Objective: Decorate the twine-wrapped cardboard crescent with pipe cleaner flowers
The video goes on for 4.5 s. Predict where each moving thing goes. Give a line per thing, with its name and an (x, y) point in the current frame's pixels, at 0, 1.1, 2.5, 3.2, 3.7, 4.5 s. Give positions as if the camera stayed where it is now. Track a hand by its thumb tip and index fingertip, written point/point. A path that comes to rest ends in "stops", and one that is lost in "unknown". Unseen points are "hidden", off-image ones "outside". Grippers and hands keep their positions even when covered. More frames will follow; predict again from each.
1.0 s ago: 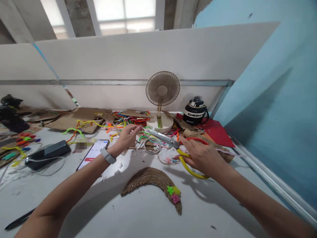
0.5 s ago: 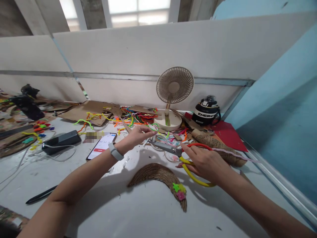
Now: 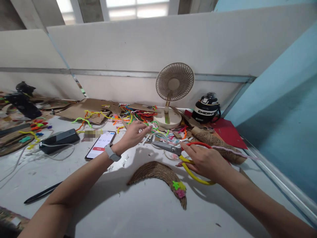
scissors with red and yellow handles: (182, 153) (196, 149) (190, 154) stops
twine-wrapped cardboard crescent with flowers: (159, 171) (159, 171) (162, 166) (163, 170) (165, 173) (167, 176)
short pale pipe cleaner piece: (151, 128) (149, 126) (150, 147) (149, 158) (145, 161) (146, 161)
left hand: (152, 127)/(151, 134) (147, 125)/(148, 132) (146, 170)/(150, 147) (146, 171)/(144, 161) (147, 168)/(144, 163) (147, 168)/(144, 163)
right hand: (181, 159)/(182, 144) (195, 152)/(196, 144) (153, 149)/(151, 151) (153, 157)/(152, 161) (146, 159)/(151, 163) (147, 161)/(151, 165)

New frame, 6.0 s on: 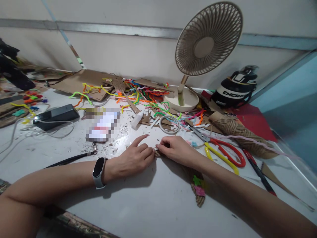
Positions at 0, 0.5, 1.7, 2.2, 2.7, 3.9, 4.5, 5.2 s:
twine-wrapped cardboard crescent with flowers: (181, 167) (182, 166) (180, 166) (184, 167) (184, 167) (181, 184) (177, 184) (158, 133)
short pale pipe cleaner piece: (156, 149) (157, 148) (157, 150) (164, 148) (165, 142) (163, 148) (170, 141) (191, 131)
left hand: (151, 155)/(153, 155) (158, 165)/(156, 151) (164, 176)/(157, 153) (161, 173)/(163, 147) (161, 167)/(164, 141) (158, 151)/(162, 146) (152, 136)/(156, 126) (170, 135)/(178, 131)
right hand: (157, 145)/(162, 151) (159, 143)/(166, 152) (160, 166)/(156, 146) (166, 164)/(163, 144) (165, 162)/(163, 144) (164, 150)/(169, 158) (171, 144)/(174, 151) (185, 132)/(180, 128)

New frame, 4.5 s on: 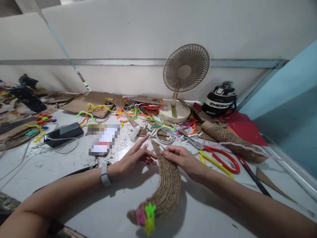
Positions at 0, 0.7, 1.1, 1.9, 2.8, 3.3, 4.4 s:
twine-wrapped cardboard crescent with flowers: (169, 189) (151, 143) (154, 136) (148, 139) stops
short pale pipe cleaner piece: (162, 149) (178, 140) (176, 133) (170, 143) stops
left hand: (146, 146)/(151, 138) (161, 144)/(169, 141) (161, 137)/(167, 136) (163, 141)/(166, 137) (164, 144)/(166, 142) (164, 144)/(164, 144) (166, 148)/(166, 152)
right hand: (162, 152)/(166, 159) (172, 141)/(170, 138) (178, 132)/(180, 145) (171, 138)/(174, 151) (170, 141)/(173, 154) stops

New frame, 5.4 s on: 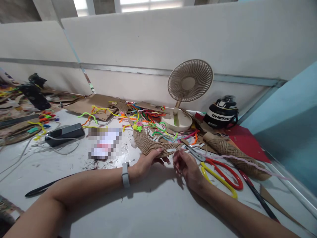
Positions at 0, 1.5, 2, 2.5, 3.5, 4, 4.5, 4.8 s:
twine-wrapped cardboard crescent with flowers: (147, 145) (151, 156) (149, 150) (151, 148) stops
short pale pipe cleaner piece: (172, 150) (171, 156) (171, 157) (172, 158) stops
right hand: (179, 149)/(175, 163) (174, 159)/(173, 161) (177, 157)/(177, 162) (175, 157)/(171, 147) (175, 155)/(169, 146) stops

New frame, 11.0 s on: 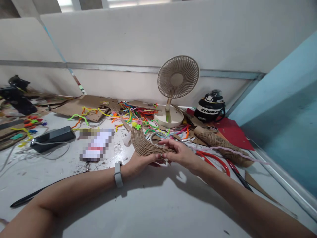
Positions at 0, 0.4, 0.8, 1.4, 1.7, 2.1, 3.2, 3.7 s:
twine-wrapped cardboard crescent with flowers: (143, 145) (142, 145) (140, 145) (143, 149) (144, 151) stops
left hand: (161, 154)/(163, 151) (161, 154)/(162, 149) (160, 153)/(161, 148) (160, 159)/(164, 150) stops
right hand: (162, 154)/(158, 145) (163, 153)/(159, 142) (169, 148)/(169, 150) (165, 159)/(167, 164) stops

